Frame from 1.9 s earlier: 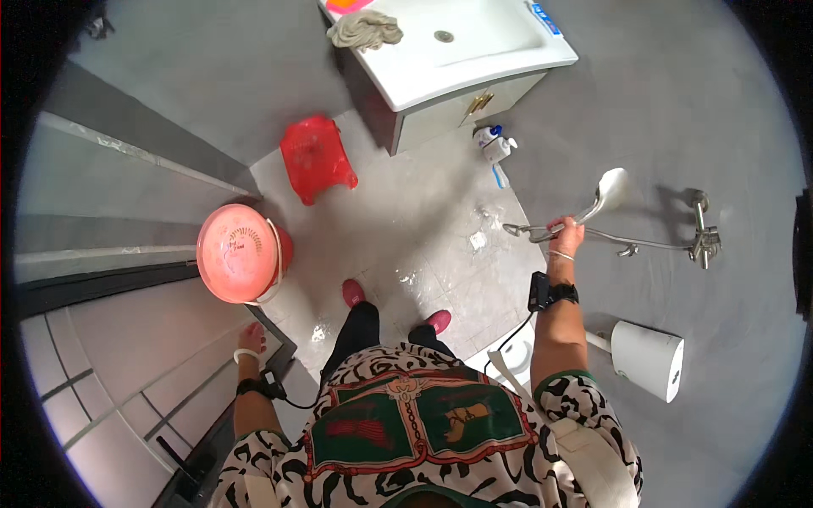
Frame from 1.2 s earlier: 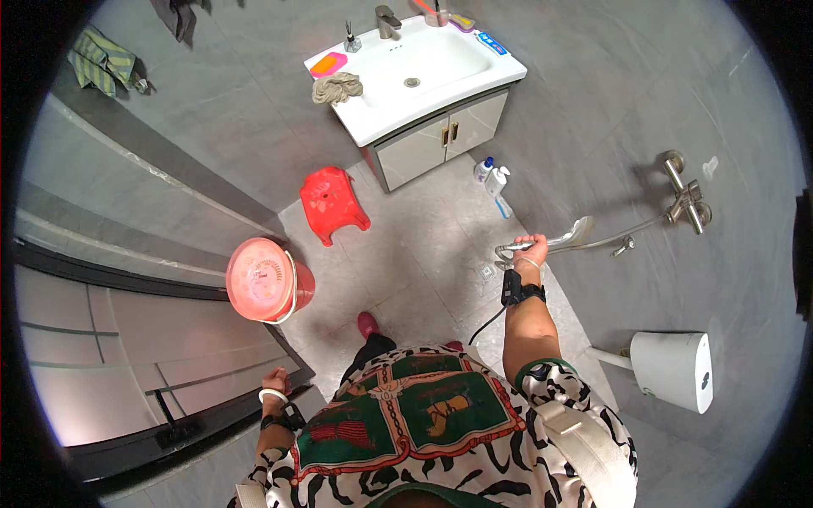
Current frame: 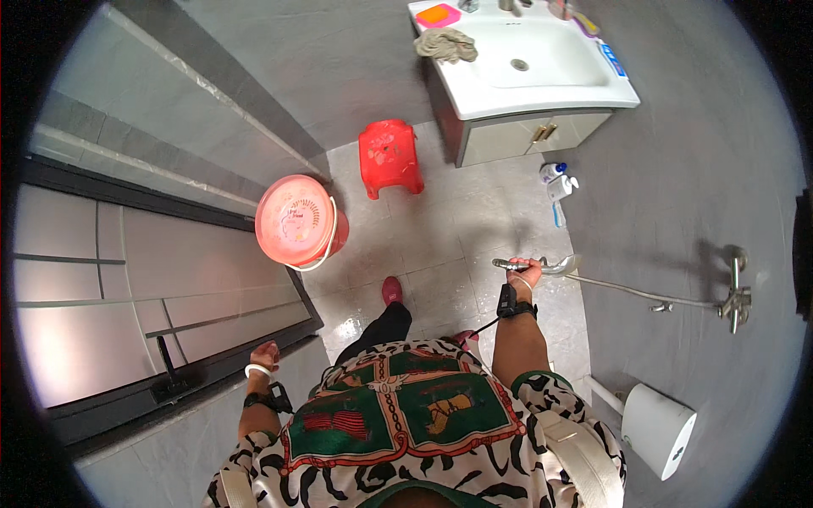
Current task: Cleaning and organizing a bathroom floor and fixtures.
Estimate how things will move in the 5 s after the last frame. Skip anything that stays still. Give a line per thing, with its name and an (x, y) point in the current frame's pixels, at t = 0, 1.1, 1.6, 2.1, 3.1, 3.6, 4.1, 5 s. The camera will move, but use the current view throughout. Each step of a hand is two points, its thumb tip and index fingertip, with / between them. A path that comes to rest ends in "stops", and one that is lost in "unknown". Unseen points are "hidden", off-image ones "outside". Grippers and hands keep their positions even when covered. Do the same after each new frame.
silver handheld shower head: (554, 268) (481, 179) (446, 122) (448, 101) (391, 114) (349, 145) (362, 144) (348, 154)
left hand: (274, 343)/(275, 343) (264, 317)/(268, 318) (272, 315)/(276, 316) (281, 310)/(285, 311) (288, 272)/(293, 270) (393, 180)/(397, 172) (402, 177)/(400, 173) (384, 179)/(378, 175)
right hand: (530, 258)/(530, 262) (460, 221)/(465, 218) (446, 169)/(451, 170) (436, 154)/(442, 149) (415, 155)/(417, 161) (386, 194)/(388, 174) (676, 277)/(682, 271) (731, 299)/(731, 297)

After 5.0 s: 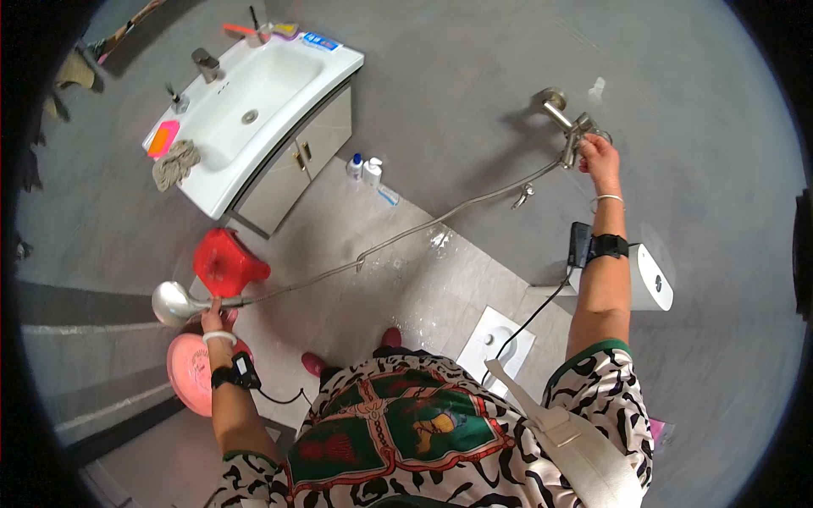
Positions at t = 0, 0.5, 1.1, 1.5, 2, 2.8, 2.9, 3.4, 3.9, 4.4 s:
silver handheld shower head: (179, 305) (181, 302) (172, 330) (160, 323) (145, 267) (153, 258) (154, 251) (184, 258) (241, 259) (289, 229)
left hand: (215, 301)/(211, 301) (220, 296)/(215, 297) (208, 317)/(205, 316) (197, 318)/(197, 319) (219, 375)/(213, 368) (259, 454)/(258, 452) (255, 450)/(256, 448) (209, 353)/(211, 339) (288, 274)/(292, 269) (332, 254)/(338, 245)
right hand: (581, 137)/(580, 135) (594, 132)/(590, 130) (400, 242)/(391, 231) (215, 329)/(193, 316) (189, 305)/(183, 297) (195, 293)/(188, 287) (198, 290)/(190, 284) (242, 302)/(233, 292) (343, 272)/(333, 265) (383, 286)/(385, 287)

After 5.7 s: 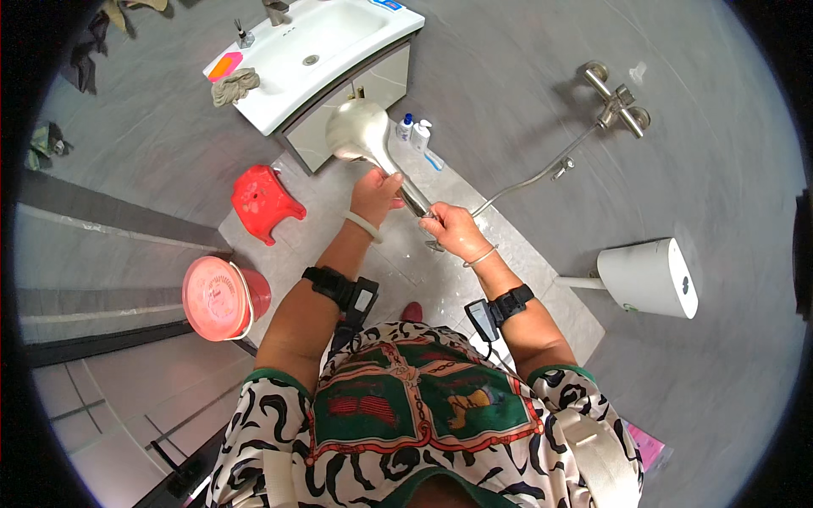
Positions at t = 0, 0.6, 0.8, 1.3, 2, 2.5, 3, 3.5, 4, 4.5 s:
silver handheld shower head: (365, 137) (359, 157) (381, 139) (392, 145) (344, 188) (366, 185) (378, 185) (419, 174) (403, 170) (443, 166)
left hand: (399, 175)/(401, 177) (411, 180)/(406, 184) (423, 180)/(421, 174) (422, 205)/(429, 192) (367, 215)/(375, 231) (385, 219)/(389, 235) (405, 219)/(403, 235) (432, 215)/(428, 232) (434, 192)/(433, 208) (447, 191)/(437, 216)
right hand: (424, 223)/(434, 221) (428, 229)/(434, 224) (432, 223)/(431, 229) (426, 254)/(425, 255) (395, 287)/(404, 289) (398, 297)/(400, 298) (397, 285)/(413, 280) (406, 287)/(417, 294) (420, 264)/(431, 263) (397, 268)/(408, 272)

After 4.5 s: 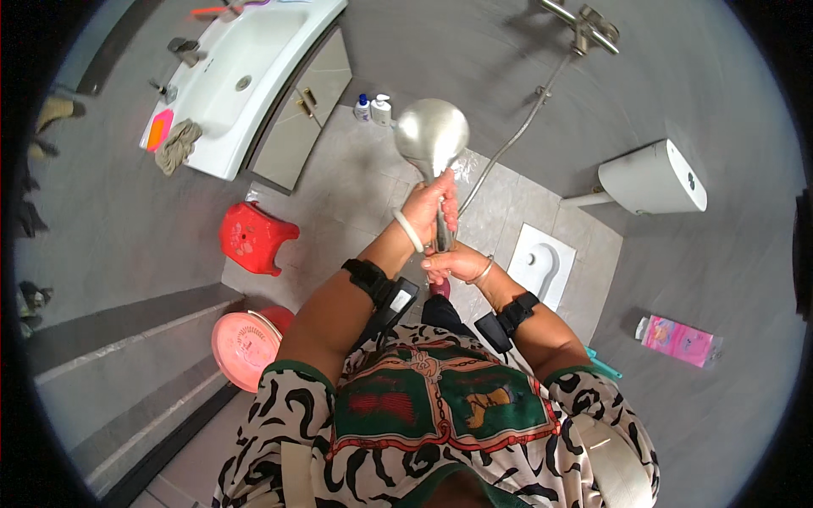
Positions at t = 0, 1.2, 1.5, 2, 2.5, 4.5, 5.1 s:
silver handheld shower head: (432, 144) (572, 204) (599, 218) (628, 285) (578, 344) (612, 364) (620, 354)
left hand: (447, 169)/(445, 198) (578, 246)/(559, 263) (600, 267)/(578, 278) (609, 321)/(595, 304) (558, 343)/(569, 333) (543, 150)/(544, 136) outside
right hand: (423, 263)/(435, 262) (501, 296)/(501, 311) (518, 305)/(517, 304) (524, 287)/(530, 269) (540, 332)/(551, 310) (590, 349)/(591, 343) (596, 344)/(599, 341)

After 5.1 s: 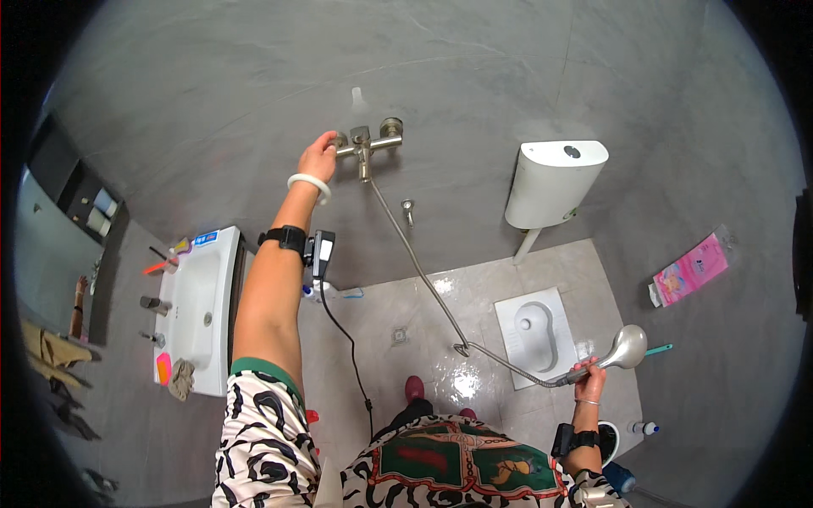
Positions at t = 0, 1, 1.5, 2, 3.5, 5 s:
silver handheld shower head: (621, 352) (613, 334) (623, 347) (616, 353) (627, 373) (653, 402)
left hand: (335, 146)/(335, 134) (359, 130)/(370, 125) (364, 130)/(365, 124) (364, 133)/(365, 127) (360, 113)/(359, 122) (348, 139)/(346, 133)
right hand: (590, 364)/(593, 359) (582, 350)/(583, 353) (592, 364)/(591, 366) (585, 369)/(586, 371) (594, 385)/(595, 384) (620, 412)/(621, 413)

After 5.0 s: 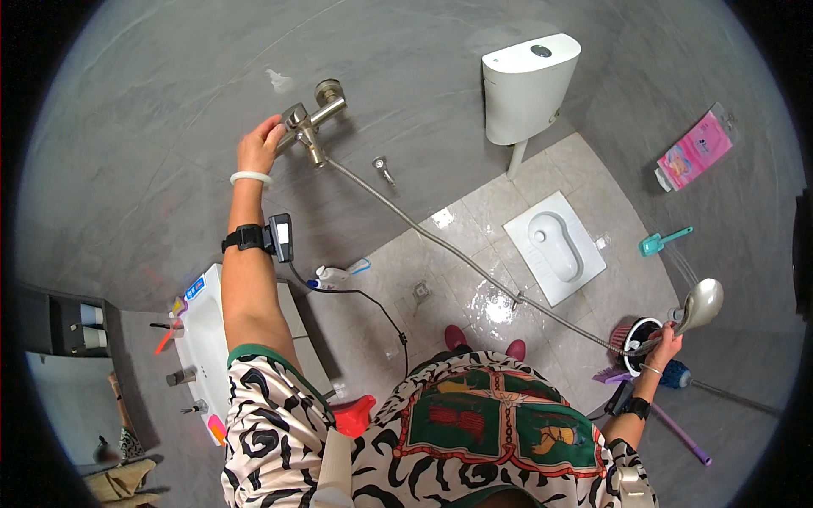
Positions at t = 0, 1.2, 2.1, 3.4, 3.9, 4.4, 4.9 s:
silver handheld shower head: (697, 307) (717, 386) (723, 388) (670, 456) (607, 485) (601, 488) (608, 464)
left hand: (283, 128)/(279, 122) (287, 121)/(281, 117) (281, 116)/(277, 112) (280, 108)/(273, 103) (402, 252)/(406, 245) (389, 282)/(390, 275) (377, 289)/(379, 281)
right hand: (668, 323)/(669, 323) (697, 382)/(693, 384) (696, 383)/(695, 385) (651, 444)/(650, 447) (592, 475)/(589, 477) (587, 477)/(583, 480) (591, 454)/(589, 456)

